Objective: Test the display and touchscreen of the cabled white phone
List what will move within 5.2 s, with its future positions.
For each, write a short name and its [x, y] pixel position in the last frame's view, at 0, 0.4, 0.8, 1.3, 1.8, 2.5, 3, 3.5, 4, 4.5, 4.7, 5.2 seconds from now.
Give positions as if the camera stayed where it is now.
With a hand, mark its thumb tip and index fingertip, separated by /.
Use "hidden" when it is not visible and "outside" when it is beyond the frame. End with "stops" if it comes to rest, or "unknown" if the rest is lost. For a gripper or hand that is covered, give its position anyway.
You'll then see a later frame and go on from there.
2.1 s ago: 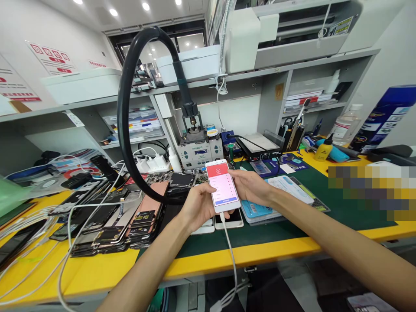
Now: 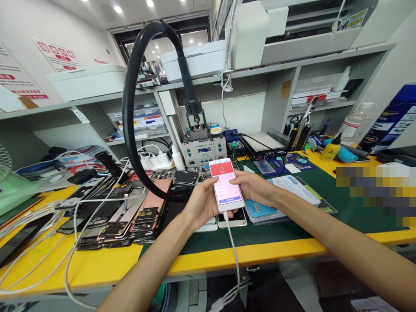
left hand: [219, 177]/[234, 175] [218, 177]/[234, 175] [218, 177]/[234, 175] [214, 174]/[236, 178] [207, 171]/[234, 182] [205, 170]/[231, 176] [209, 172]/[235, 177] [209, 172]/[234, 178] [211, 172]/[234, 176] stops

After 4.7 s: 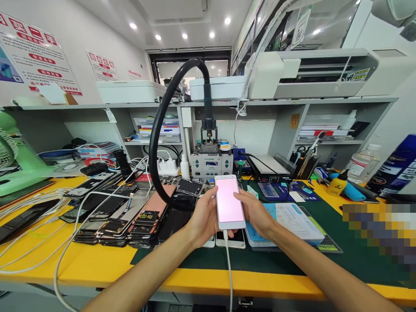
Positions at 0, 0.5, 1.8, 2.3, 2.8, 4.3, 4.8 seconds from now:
right hand: [233, 192]/[225, 190] [231, 193]/[224, 191] [233, 194]/[225, 191] [233, 194]/[225, 190] [229, 196]/[225, 190] [227, 201]/[225, 195] [235, 192]/[225, 187]

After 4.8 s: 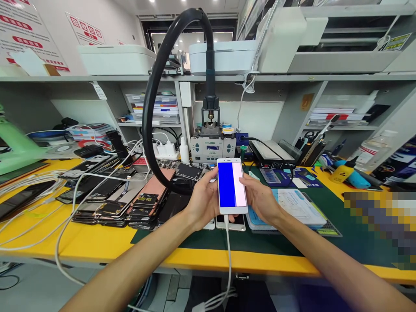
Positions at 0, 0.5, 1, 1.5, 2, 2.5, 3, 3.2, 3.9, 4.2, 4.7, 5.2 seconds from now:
right hand: [238, 177]/[226, 171] [235, 181]/[227, 172] [238, 178]/[228, 172] [240, 178]/[229, 173] [235, 179]/[226, 174] [235, 182]/[227, 175] [240, 177]/[229, 170] [235, 180]/[227, 171] [237, 179]/[229, 175] [236, 183]/[230, 177] [231, 189]/[228, 178] [230, 190]/[226, 174]

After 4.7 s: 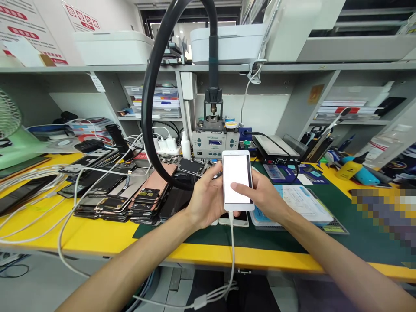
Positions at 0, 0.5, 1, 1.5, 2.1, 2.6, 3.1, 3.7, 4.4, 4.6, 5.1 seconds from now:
right hand: [235, 185]/[231, 173] [234, 186]/[229, 170] [234, 182]/[230, 172] [240, 179]/[231, 167] [237, 179]/[229, 171] [233, 179]/[229, 173] [236, 176]/[230, 172] [243, 175]/[234, 175] [241, 177]/[231, 172] [236, 177]/[229, 173] [240, 181]/[230, 171]

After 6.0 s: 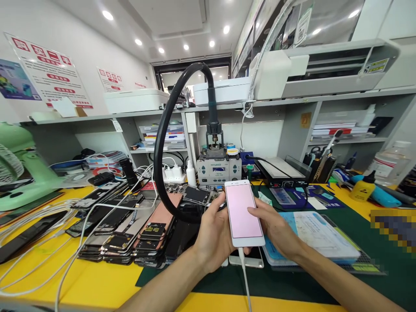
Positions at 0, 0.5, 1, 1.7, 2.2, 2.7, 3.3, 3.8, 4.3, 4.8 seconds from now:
right hand: [246, 205]/[236, 197] [241, 209]/[235, 200] [241, 213]/[234, 201] [242, 215]/[235, 202] [244, 211]/[235, 195] [246, 210]/[236, 194] [249, 210]/[237, 194] [246, 210]/[236, 196] [245, 209]/[236, 198] [248, 202]/[236, 195]

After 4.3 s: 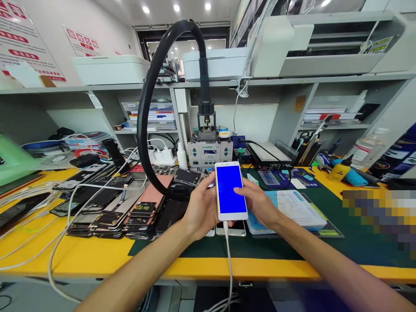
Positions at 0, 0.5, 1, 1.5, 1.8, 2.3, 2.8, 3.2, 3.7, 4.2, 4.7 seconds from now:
white smartphone with charging cable: [231, 191] [230, 191] [231, 191] [232, 189] [232, 190] [230, 188] [229, 191] [231, 192] [232, 188] [229, 182] [226, 181]
left hand: [215, 175]/[241, 184] [215, 174]/[241, 182] [214, 175]/[240, 180] [216, 175]/[244, 181] [213, 173]/[243, 180] [213, 172]/[240, 182] [224, 177]/[243, 183] [224, 176]/[248, 188] [224, 169]/[247, 183] [221, 168]/[242, 180] [219, 168]/[240, 180]
right hand: [232, 188]/[224, 179] [235, 182]/[224, 176] [236, 188]/[226, 177] [237, 190]/[225, 176] [238, 183]/[225, 176] [235, 186]/[224, 175] [235, 183]/[223, 180] [236, 184]/[224, 178] [237, 181]/[225, 174] [233, 182]/[223, 177] [232, 178]/[220, 176]

